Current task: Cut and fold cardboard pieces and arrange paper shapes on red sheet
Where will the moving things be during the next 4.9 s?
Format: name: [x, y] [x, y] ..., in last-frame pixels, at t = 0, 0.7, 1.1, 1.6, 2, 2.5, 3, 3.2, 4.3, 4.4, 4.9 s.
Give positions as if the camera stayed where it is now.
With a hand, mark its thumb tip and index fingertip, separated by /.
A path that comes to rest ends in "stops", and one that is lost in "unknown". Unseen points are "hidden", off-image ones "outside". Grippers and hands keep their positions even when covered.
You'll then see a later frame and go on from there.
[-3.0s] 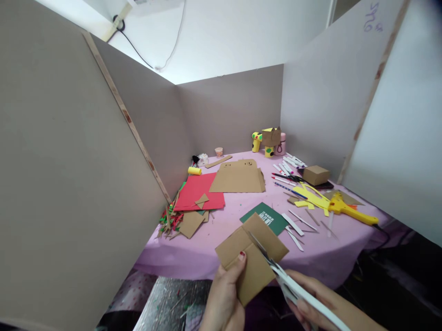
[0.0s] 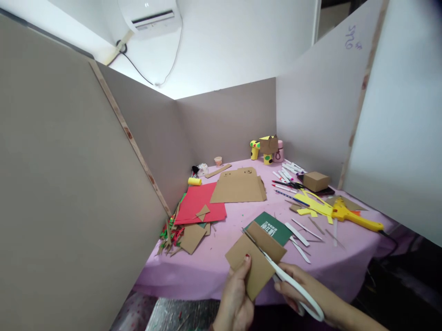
white-handled scissors: [285, 276] [288, 249] [296, 227] [307, 226] stops
brown cardboard rectangle: [253, 271] [246, 262] [251, 267] [248, 257] [239, 251] [239, 253] [244, 255] [249, 257] [242, 249] stops
white-backed cardboard rectangle: [240, 252] [235, 244] [238, 245] [236, 248] hidden hidden hidden hidden hidden hidden hidden
left hand: [251, 255]/[249, 252] [245, 250]/[243, 246] [248, 256]/[246, 248] [247, 250]/[244, 242] [225, 244]/[229, 241] [226, 242]/[230, 250] [227, 242]/[232, 247] [234, 247]/[239, 246] [228, 243]/[229, 239] [230, 242]/[231, 243] [230, 242]/[231, 246]
right hand: [271, 286]/[274, 285] [281, 250]/[275, 248] [306, 236]/[300, 222] [264, 252]/[257, 254] [250, 244]/[248, 251] [253, 250]/[242, 238] [254, 247]/[257, 258] [263, 249]/[263, 258] [252, 243]/[255, 252] [252, 243]/[253, 251] [252, 241]/[246, 247]

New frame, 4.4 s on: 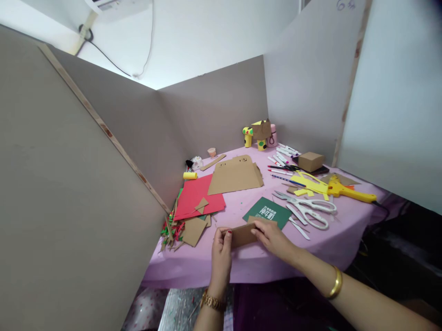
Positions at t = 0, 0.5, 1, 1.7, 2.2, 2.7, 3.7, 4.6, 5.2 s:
white-handled scissors: [304, 207] [304, 207] [304, 207] [304, 207] [302, 207] [325, 198] [345, 276] [313, 241] [312, 202]
brown cardboard rectangle: [242, 235] [242, 236] [257, 252] [264, 248] [266, 252] [270, 265] [269, 286] [253, 265] [241, 233]
white-backed cardboard rectangle: hidden hidden [246, 237] [252, 231] [255, 236] [258, 248] [255, 269] hidden hidden
left hand: [230, 231]/[232, 232] [231, 231]/[232, 235] [252, 243]/[251, 238] [259, 234]/[256, 231] [260, 240]/[256, 236] [268, 256]/[262, 252] [264, 279]/[257, 272] [249, 256]/[240, 250] [240, 228]/[234, 223]
right hand: [253, 229]/[254, 236] [252, 228]/[247, 234] [268, 233]/[266, 241] [294, 203]/[285, 204] [311, 206]/[307, 203] [317, 209]/[309, 197] [342, 295]/[310, 250] [305, 247]/[296, 228] [279, 217]/[276, 212]

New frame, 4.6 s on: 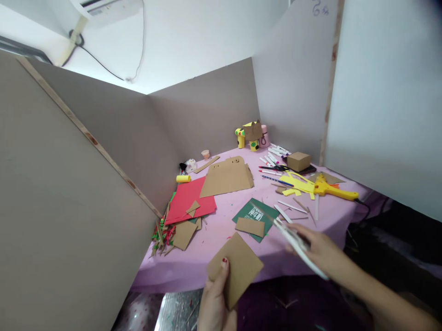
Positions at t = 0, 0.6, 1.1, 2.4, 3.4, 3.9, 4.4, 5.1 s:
white-handled scissors: [296, 243] [301, 204] stops
brown cardboard rectangle: [237, 268] [228, 237] [234, 233] [227, 239] [220, 239] [221, 239] [221, 237] [222, 233]
white-backed cardboard rectangle: hidden hidden [216, 240] [219, 226] [212, 229] [217, 229] [218, 226] [218, 220]
small brown cardboard strip: [250, 226] [250, 226] hidden hidden hidden hidden hidden [266, 193]
left hand: [232, 260]/[226, 254] [227, 232]/[223, 227] [209, 228]/[216, 230] [221, 239]/[223, 233] [208, 231]/[206, 221] [208, 233]/[206, 222] [207, 231]/[206, 222] [204, 227]/[205, 221]
right hand: [288, 248]/[282, 230] [265, 220]/[263, 214] [246, 219]/[251, 219] [226, 217]/[218, 221] [229, 236]/[218, 236] [229, 240]/[217, 225] [221, 228]/[223, 206] [267, 199]/[265, 193]

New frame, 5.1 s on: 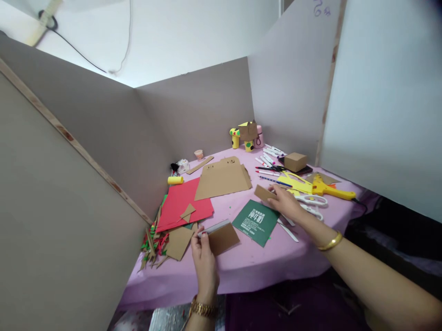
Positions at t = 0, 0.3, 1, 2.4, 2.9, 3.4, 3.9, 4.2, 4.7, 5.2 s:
brown cardboard rectangle: [222, 240] [225, 242] [226, 241] [234, 245] [235, 242] [232, 232] [232, 234] [240, 228] [242, 228] [246, 215]
white-backed cardboard rectangle: [218, 226] [222, 232] [223, 231] [231, 240] [232, 235] [227, 217] [224, 219] [237, 216] [225, 226] [242, 233]
small brown cardboard strip: [265, 195] [277, 194] stops
green printed cardboard piece: [256, 222] [254, 222] [247, 223] [247, 220] [236, 217] [256, 209] [262, 208] stops
left hand: [204, 234]/[203, 228] [206, 236]/[207, 230] [208, 236]/[206, 229] [216, 244]/[209, 233] [218, 241]/[211, 230] [213, 219]/[213, 219] [220, 221]/[213, 217] [229, 218]/[221, 212] [231, 221]/[229, 223] [225, 221]/[225, 219]
right hand: [268, 201]/[266, 195] [263, 221]/[268, 214] [258, 218]/[249, 204] [254, 237]/[245, 224] [248, 246]/[237, 217] [257, 215]/[253, 210] [268, 201]/[279, 184] [247, 224]/[243, 218] [252, 226]/[249, 217] [256, 214]/[256, 216]

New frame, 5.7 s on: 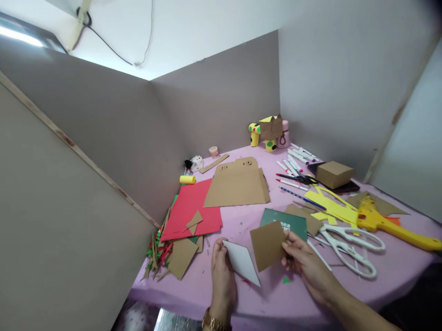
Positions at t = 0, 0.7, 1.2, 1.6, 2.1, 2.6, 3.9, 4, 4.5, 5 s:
brown cardboard rectangle: [268, 245] [257, 261] [258, 261] [265, 260] [263, 263] [260, 269] [256, 274] stops
white-backed cardboard rectangle: [242, 262] [233, 281] [229, 263] [232, 258] [236, 259] [236, 255] [229, 261] [229, 262] [246, 258] [249, 259]
left hand: [226, 247]/[227, 242] [224, 248]/[224, 252] [219, 248]/[221, 254] [222, 254]/[228, 256] [231, 272]/[238, 254] [249, 279]/[236, 249] [246, 285]/[241, 292] [246, 285]/[241, 293] [242, 282]/[244, 288] [236, 278]/[246, 279]
right hand: [279, 242]/[277, 239] [270, 250]/[262, 247] [272, 259]/[269, 251] [278, 261]/[274, 251] [276, 264]/[272, 254] [272, 269]/[269, 265] [272, 268]/[268, 266] [272, 268]/[268, 267] [269, 269]/[263, 265] [265, 272]/[254, 251]

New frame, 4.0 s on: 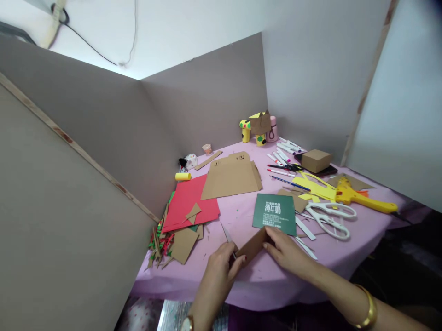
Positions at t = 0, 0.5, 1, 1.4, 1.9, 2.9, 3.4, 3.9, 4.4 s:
brown cardboard rectangle: [251, 246] [250, 247] [249, 245] [245, 243] [248, 242] [247, 243] [237, 239] [229, 236] [219, 242]
white-backed cardboard rectangle: [227, 238] [243, 233] [245, 235] [239, 233] [243, 231] [254, 225] [237, 224] [224, 223] [214, 234]
left hand: [244, 257]/[240, 264] [240, 254]/[242, 260] [235, 252]/[243, 252] [237, 246]/[219, 229] [237, 242]/[237, 246] [244, 242]/[222, 227] unknown
right hand: [266, 243]/[262, 242] [263, 244]/[258, 241] [260, 246]/[250, 231] [258, 247]/[251, 227] [261, 230]/[251, 224] [261, 231]/[262, 243] [292, 210]/[289, 197] [280, 217]/[281, 191] [286, 202]/[285, 188]

